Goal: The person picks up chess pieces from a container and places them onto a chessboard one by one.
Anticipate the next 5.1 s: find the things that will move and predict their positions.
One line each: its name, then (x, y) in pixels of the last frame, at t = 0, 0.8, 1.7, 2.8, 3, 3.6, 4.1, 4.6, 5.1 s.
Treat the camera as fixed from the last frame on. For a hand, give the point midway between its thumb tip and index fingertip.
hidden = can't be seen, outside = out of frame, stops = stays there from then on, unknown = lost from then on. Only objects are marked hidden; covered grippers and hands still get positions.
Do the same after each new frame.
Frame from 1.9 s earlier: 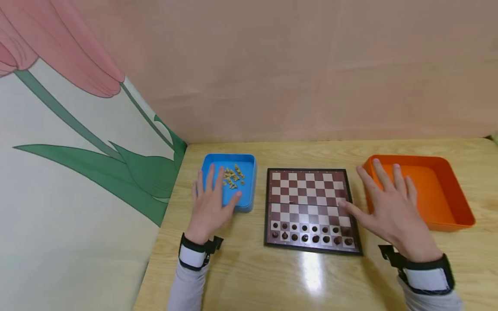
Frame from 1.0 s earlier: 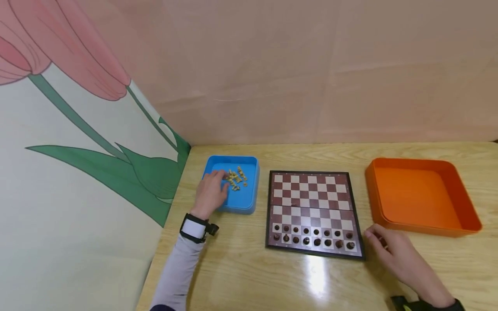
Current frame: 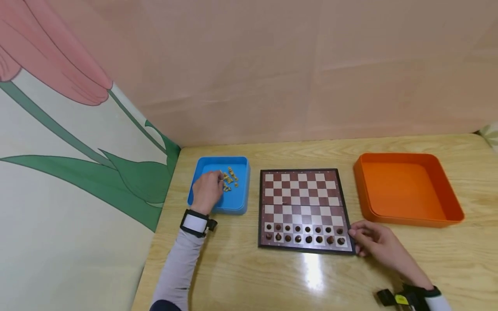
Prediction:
gold chess piece: hidden (243, 172) (290, 171) hidden hidden (304, 176) stops
left hand: (236, 180) (256, 167) (305, 167) (318, 174) (318, 174) (290, 154) (246, 157) (242, 169) (243, 170)

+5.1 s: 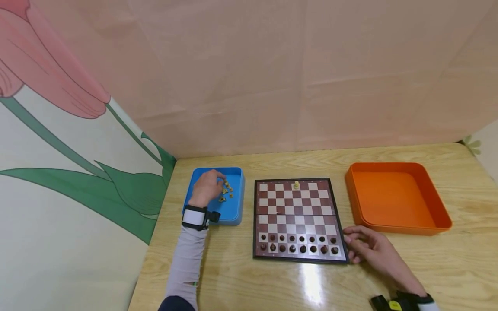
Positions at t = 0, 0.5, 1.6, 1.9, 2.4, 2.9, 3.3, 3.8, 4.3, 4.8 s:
gold chess piece: hidden hidden (249, 175) (260, 177) (281, 180) (287, 184) stops
left hand: (237, 180) (238, 180) (262, 176) (275, 177) (293, 181) (300, 183) (300, 185) (302, 185) (299, 184) (268, 175)

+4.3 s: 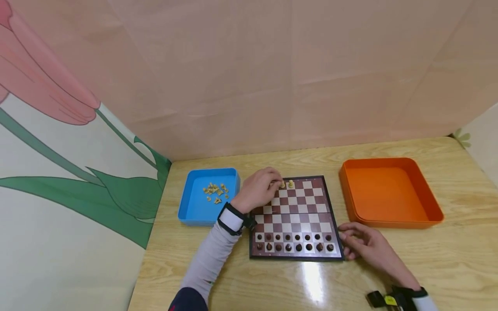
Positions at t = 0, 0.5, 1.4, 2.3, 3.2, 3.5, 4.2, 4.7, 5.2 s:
gold chess piece: hidden hidden hidden hidden hidden hidden (228, 177) (253, 180) (266, 182)
left hand: (294, 183) (262, 175) (223, 187) (233, 190) (226, 187) (225, 189) (240, 174) (266, 176) (278, 178)

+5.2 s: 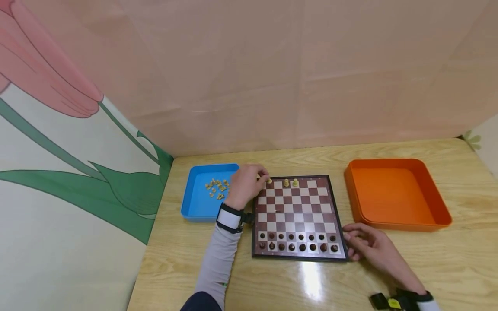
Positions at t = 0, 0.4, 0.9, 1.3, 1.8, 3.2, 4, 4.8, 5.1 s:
gold chess piece: (269, 181) (276, 183) stops
gold chess piece: hidden hidden hidden hidden hidden hidden hidden (226, 178) (236, 177)
left hand: (282, 176) (290, 178) (292, 179) (292, 179) (278, 173) (233, 183) (232, 181) (238, 175) (247, 173)

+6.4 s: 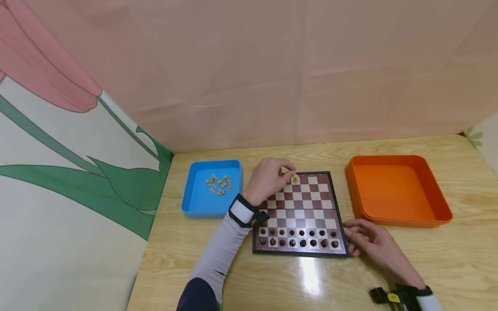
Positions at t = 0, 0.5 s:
left hand: (308, 171) (320, 171)

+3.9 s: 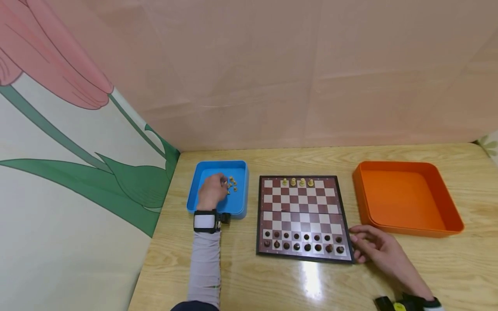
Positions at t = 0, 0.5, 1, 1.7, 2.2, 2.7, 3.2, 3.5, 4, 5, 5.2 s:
gold chess piece: hidden hidden (234, 180) (249, 177) (268, 177) (275, 181) stops
left hand: (240, 183) (240, 183) (246, 176) (261, 175) (278, 174) (287, 178) (287, 180) (288, 179) (290, 179) (275, 171) (260, 169)

